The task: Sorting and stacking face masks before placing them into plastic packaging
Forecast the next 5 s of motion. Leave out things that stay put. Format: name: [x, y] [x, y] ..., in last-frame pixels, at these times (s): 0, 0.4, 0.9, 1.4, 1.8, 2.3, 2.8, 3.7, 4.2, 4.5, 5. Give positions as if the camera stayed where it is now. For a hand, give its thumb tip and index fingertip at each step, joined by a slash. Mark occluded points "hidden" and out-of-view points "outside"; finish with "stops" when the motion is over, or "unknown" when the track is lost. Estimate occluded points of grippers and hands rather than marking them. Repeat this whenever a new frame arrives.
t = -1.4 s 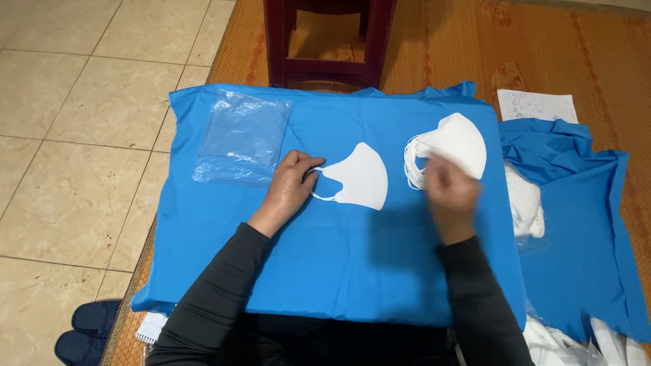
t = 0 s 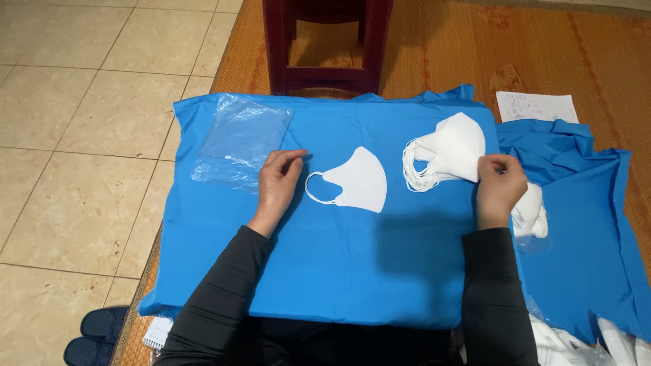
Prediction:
white face mask: [458, 146] [467, 142] [363, 167] [357, 178] [360, 183] [361, 189] [361, 189] [361, 189] [361, 189] hidden hidden
white face mask: hidden hidden [454, 148] [454, 148] [454, 148] [454, 148] [454, 148] [447, 139] [370, 171] [364, 177] [361, 183]
left hand: [298, 162]/[304, 153] [301, 161]/[310, 154] [330, 182]/[330, 154] [317, 180]/[322, 169] [312, 181]/[317, 171] [320, 174]/[315, 170] [313, 169]/[312, 170] [318, 169]/[317, 166] [326, 185]/[325, 156] [319, 180]/[321, 162] [314, 185]/[321, 169]
right hand: [484, 160]/[487, 159] [491, 160]/[504, 138] [398, 179]/[392, 163] [382, 183]/[375, 174] [382, 186]/[374, 179] [441, 158]/[441, 150] [467, 161]/[482, 156] [474, 155]/[480, 150] [393, 183]/[400, 153] [387, 187]/[389, 160] [382, 193]/[376, 174]

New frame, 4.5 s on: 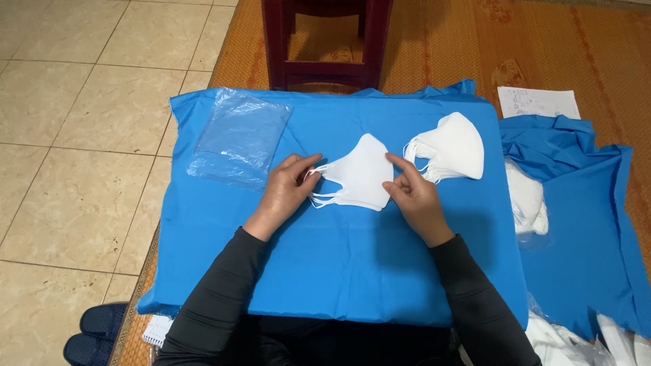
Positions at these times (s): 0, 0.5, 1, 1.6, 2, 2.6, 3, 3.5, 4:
white face mask: [363, 173] [359, 179] [359, 187] [359, 187] [359, 187] [359, 187] [359, 187] [359, 187] hidden
white face mask: [456, 145] [456, 145] [456, 145] [456, 145] [454, 146] [456, 145] [461, 142] [384, 160] [358, 176]
left hand: [318, 176]/[320, 157] [312, 181]/[320, 164] [318, 172]/[317, 158] [315, 170]/[316, 159] [315, 171]/[318, 161] [313, 170]/[318, 160] [313, 170]/[317, 160] [334, 182]/[333, 148] [315, 176]/[321, 160]
right hand: [387, 183]/[389, 156] [382, 189]/[376, 169] [441, 158]/[447, 143] [465, 157]/[482, 152] [475, 161]/[483, 154] [474, 157]/[485, 148] [484, 152]/[493, 151] [413, 171]/[430, 149] [380, 187]/[376, 174]

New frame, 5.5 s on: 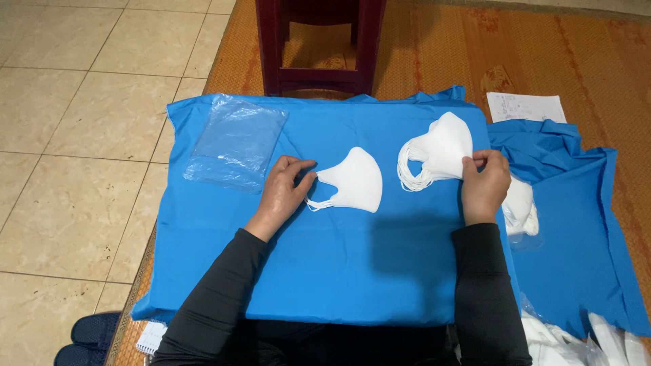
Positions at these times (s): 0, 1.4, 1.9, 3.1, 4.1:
white face mask: [446, 146] [371, 167] [357, 179] stops
left hand: [312, 173]/[313, 164] [330, 182]/[330, 158] [313, 181]/[317, 165] [317, 171]/[313, 160] [317, 172]/[314, 161]
right hand: [468, 160]/[476, 159] [394, 183]/[402, 152] [383, 190]/[379, 164] [461, 162]/[476, 155] [472, 162]/[483, 150]

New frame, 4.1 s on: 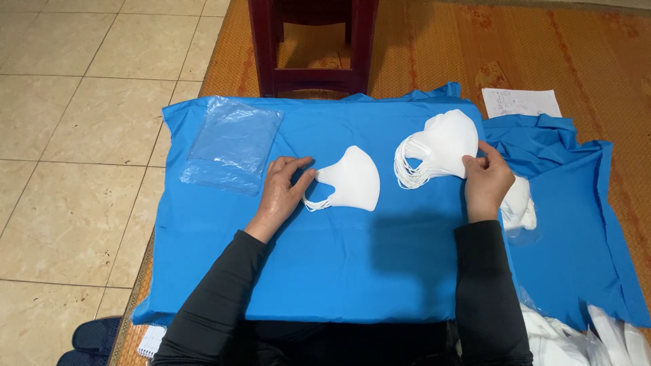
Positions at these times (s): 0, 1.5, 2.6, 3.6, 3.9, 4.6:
white face mask: [452, 143] [352, 179] [352, 179] [352, 179] [352, 179] hidden
white face mask: hidden [445, 147] [445, 147] [457, 140] [434, 134] [356, 176]
right hand: [469, 157]/[479, 145] [375, 188]/[373, 168] [455, 160]/[475, 152] [482, 155]/[487, 149] [453, 158]/[464, 143] [379, 187]/[369, 173]

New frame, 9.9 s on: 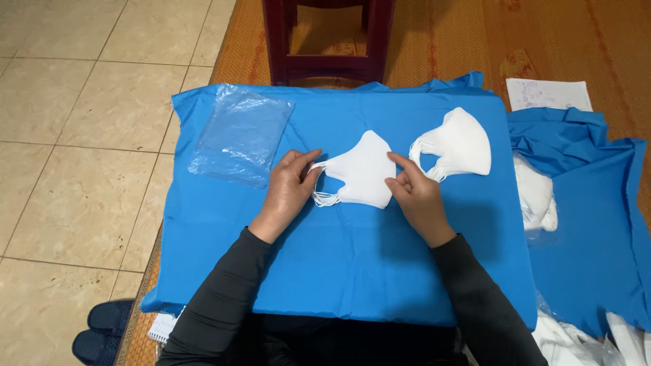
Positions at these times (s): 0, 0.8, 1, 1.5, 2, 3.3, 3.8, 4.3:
white face mask: [462, 142] [462, 142] [462, 142] [462, 142] [462, 142] [423, 146] [369, 171] [365, 174]
left hand: [318, 172]/[320, 154] [318, 179]/[325, 164] [320, 179]/[326, 164] [326, 179]/[325, 160] [327, 177]/[324, 159] [332, 180]/[332, 143] [323, 174]/[323, 145] [317, 177]/[323, 156]
right hand: [391, 179]/[390, 156] [386, 183]/[380, 170] [385, 184]/[380, 171] [459, 151]/[465, 137] [473, 154]/[490, 147] [446, 173]/[447, 141] [394, 175]/[386, 160] [388, 178]/[380, 167]

